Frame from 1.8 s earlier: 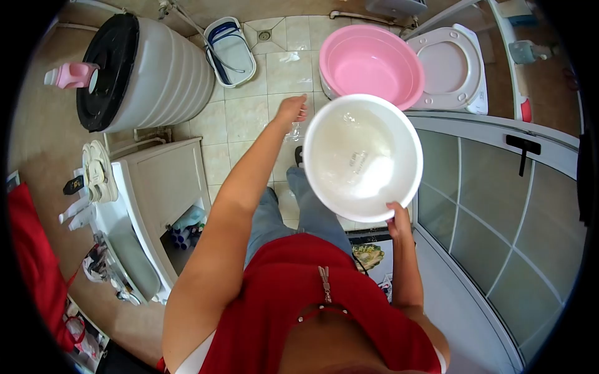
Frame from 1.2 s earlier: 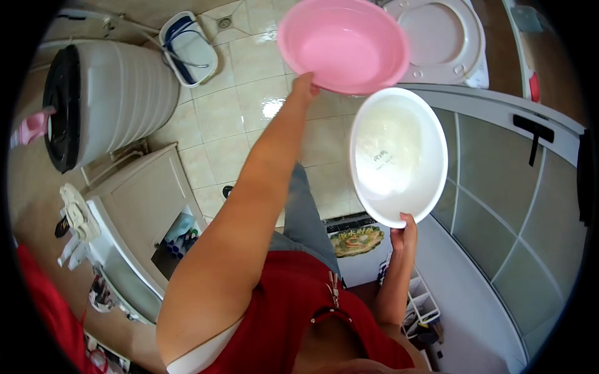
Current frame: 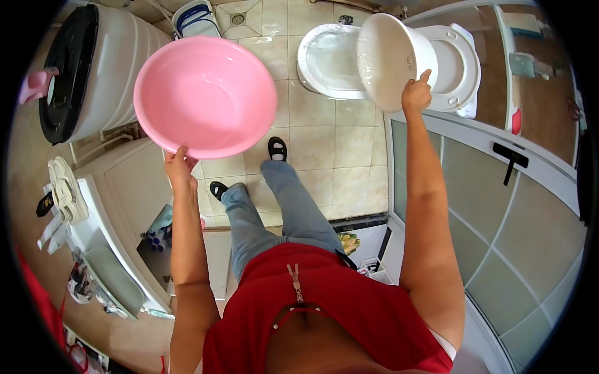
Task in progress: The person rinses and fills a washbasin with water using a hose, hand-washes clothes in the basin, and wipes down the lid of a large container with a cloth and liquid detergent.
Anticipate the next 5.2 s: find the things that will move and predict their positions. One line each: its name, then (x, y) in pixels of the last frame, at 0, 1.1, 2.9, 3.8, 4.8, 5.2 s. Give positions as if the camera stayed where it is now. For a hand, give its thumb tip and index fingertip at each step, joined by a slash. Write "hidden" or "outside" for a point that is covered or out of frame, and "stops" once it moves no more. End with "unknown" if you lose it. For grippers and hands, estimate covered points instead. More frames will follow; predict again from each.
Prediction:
white plastic washbasin: (393, 63) (424, 30) (226, 1) (225, 38) (235, 65) (244, 52)
pink plastic washbasin: (205, 97) (335, 72) (347, 62) stops
flexible metal shower hose: (187, 45) (187, 45) (187, 45) (178, 41) (193, 108) (208, 109)
left hand: (185, 144)/(183, 142) (304, 93)/(304, 90) unknown
right hand: (413, 81)/(430, 73) (428, 74)/(425, 72) (240, 23)/(245, 28) (234, 59)/(241, 62) (248, 76)/(255, 76) (257, 64)/(265, 61)

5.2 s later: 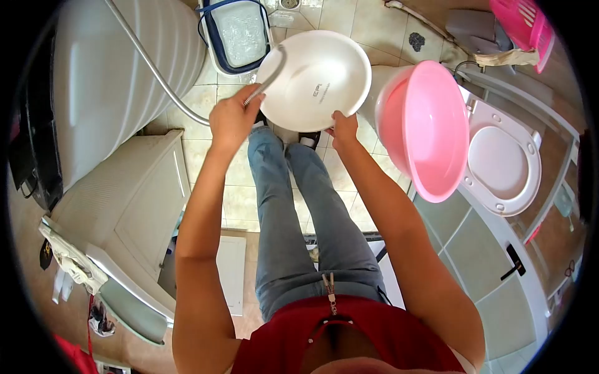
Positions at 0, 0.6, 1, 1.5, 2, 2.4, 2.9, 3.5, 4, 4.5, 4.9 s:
white plastic washbasin: (314, 81) (323, 49) (319, 58) (327, 30) (397, 15) (330, 44) (304, 72) (330, 85) (308, 86) (294, 95) (318, 121)
flexible metal shower hose: (234, 112) (266, 129) (273, 128) (293, 92) (295, 92) (262, 111) (229, 124) (264, 148) (244, 150) (228, 154) (239, 159)
left hand: (261, 96)/(256, 87) (292, 126)/(291, 114) (313, 126)/(308, 118) (335, 76)/(329, 69) (333, 78)/(335, 72) (287, 100)/(283, 101) (246, 97)/(244, 104) (277, 129)/(275, 123) (253, 132)/(254, 125) (237, 134)/(236, 125) (250, 141)/(252, 135)
right hand: (333, 112)/(341, 103) (344, 105)/(346, 95) (353, 101)/(360, 88) (366, 21)/(379, 9) (427, 20)/(434, 20) (391, 73)/(395, 67) (376, 89)/(376, 76) (330, 67)/(342, 48) (330, 72)/(323, 53) (327, 131)/(322, 119) (289, 117)/(268, 102)

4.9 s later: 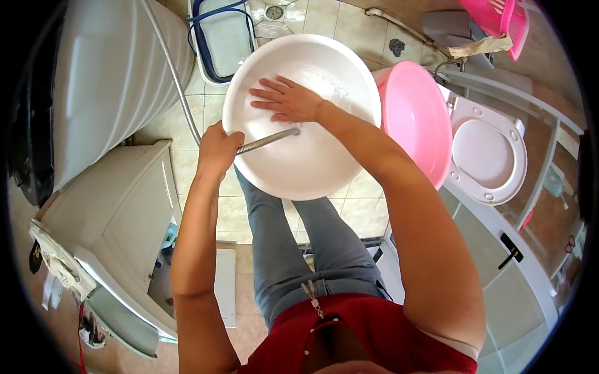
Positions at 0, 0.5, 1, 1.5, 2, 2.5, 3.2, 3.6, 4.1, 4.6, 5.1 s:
white plastic washbasin: (301, 117) (284, 108) (297, 107) (289, 110) (278, 106) (292, 95) (283, 84) (280, 76) (268, 91) (255, 86) (237, 33)
flexible metal shower hose: (227, 151) (220, 149) (225, 155) (222, 155) (214, 152) (229, 145) (235, 141) (221, 134) (223, 93) (203, 73) (171, 83)
left hand: (238, 137)/(239, 132) (226, 135)/(227, 131) (237, 140)/(238, 140) (232, 142)/(235, 139) (224, 138)/(227, 132) (240, 130)/(240, 128) (242, 126)/(242, 126) (227, 117)/(227, 118) (250, 75)/(248, 73) (228, 56)/(227, 51) (189, 68)/(189, 64)
right hand: (274, 117)/(255, 103) (314, 133)/(312, 112) (274, 138)/(255, 126) (285, 118)/(262, 112) (314, 101)/(315, 76) (245, 118)/(242, 96) (284, 111)/(277, 88) (339, 97)/(339, 97) (312, 103)/(313, 103) (292, 99)/(297, 100) (273, 52)/(297, 21)

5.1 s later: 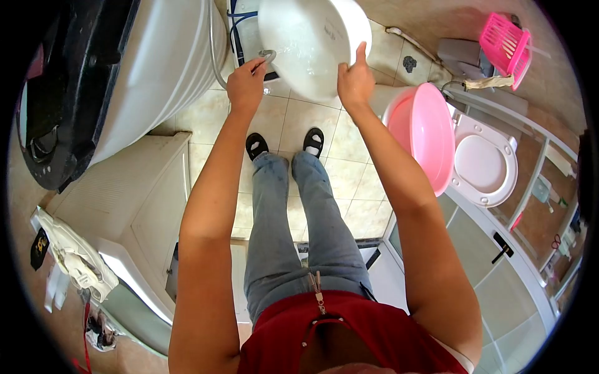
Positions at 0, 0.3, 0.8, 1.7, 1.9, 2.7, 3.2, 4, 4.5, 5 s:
white plastic washbasin: (314, 43) (322, 16) (337, 9) (344, 25) (367, 28) (410, 37) (476, 95) (519, 199) (478, 141) (473, 169)
flexible metal shower hose: (241, 75) (253, 65) (275, 46) (313, 53) (307, 40) (513, 98) (373, 165) (444, 267) (383, 222) (377, 239)
left hand: (265, 65)/(261, 61) (270, 56)/(269, 51) (296, 39)/(295, 29) (325, 51)/(322, 40) (316, 40)/(310, 27) (521, 118)/(507, 82) (421, 140)/(366, 125) (478, 247)/(462, 238) (413, 203)/(390, 197) (402, 222)/(391, 221)
right hand: (344, 68)/(367, 47) (349, 29)/(365, 2) (375, 27)/outside (379, 46)/(381, 28) (393, 64)/(406, 43) (418, 104)/(408, 98) (457, 172)/(444, 159) (442, 171)/(478, 121) (409, 179)/(408, 163) (448, 110)/(461, 86)

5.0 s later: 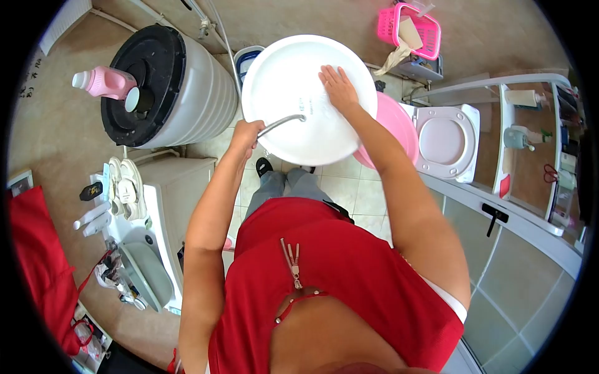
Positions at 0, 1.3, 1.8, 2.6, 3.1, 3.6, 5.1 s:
white plastic washbasin: (309, 100) (328, 113) (317, 121) (336, 118) (324, 108) (301, 111) (268, 29)
flexible metal shower hose: (255, 135) (269, 143) (250, 143) (264, 145) (256, 138) (263, 136) (245, 91)
left hand: (263, 125)/(262, 129) (282, 128)/(282, 134) (268, 133)/(268, 136) (285, 135)/(285, 138) (274, 130)/(275, 132) (263, 134)/(264, 135) (245, 96)/(253, 89)
right hand: (326, 89)/(322, 71) (330, 105)/(325, 88) (345, 97)/(335, 90) (302, 121)/(298, 102) (307, 139)/(291, 134) (346, 125)/(348, 117) (299, 48)/(301, 20)

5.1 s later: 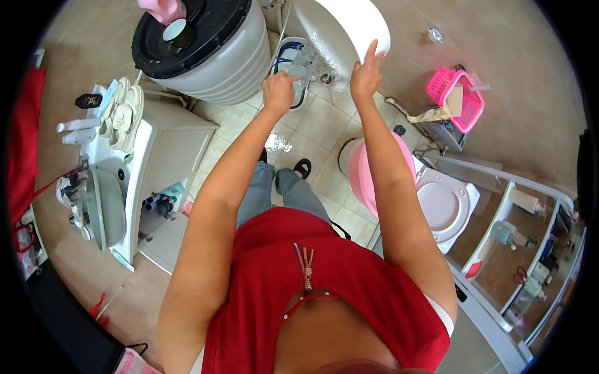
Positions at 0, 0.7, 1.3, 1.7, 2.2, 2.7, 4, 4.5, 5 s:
white plastic washbasin: (343, 33) (376, 71) (329, 131) (281, 115) (198, 102) (141, 137) (97, 198) (144, 149) outside
flexible metal shower hose: (279, 77) (271, 61) (272, 74) stops
bundle of white, beige and navy clothes: (70, 190) (70, 190) (70, 190) (70, 190) (70, 190) (70, 190) (52, 214) (159, 147) (227, 4)
left hand: (288, 83)/(299, 80) (278, 63)/(282, 54) (228, 165)/(225, 155) (161, 180)/(160, 171) (108, 228)/(110, 224) (69, 199)/(57, 205) (50, 223)/(37, 207) (56, 198)/(57, 184) (71, 174)/(76, 164)
right hand: (360, 65)/(378, 41) (395, 112)/(404, 93) (340, 166)/(359, 158) (299, 156)/(302, 154) (236, 140)/(240, 138) (170, 174)/(182, 159) (117, 212)/(122, 200) (175, 205)/(180, 199) (239, 19)/(243, 21)

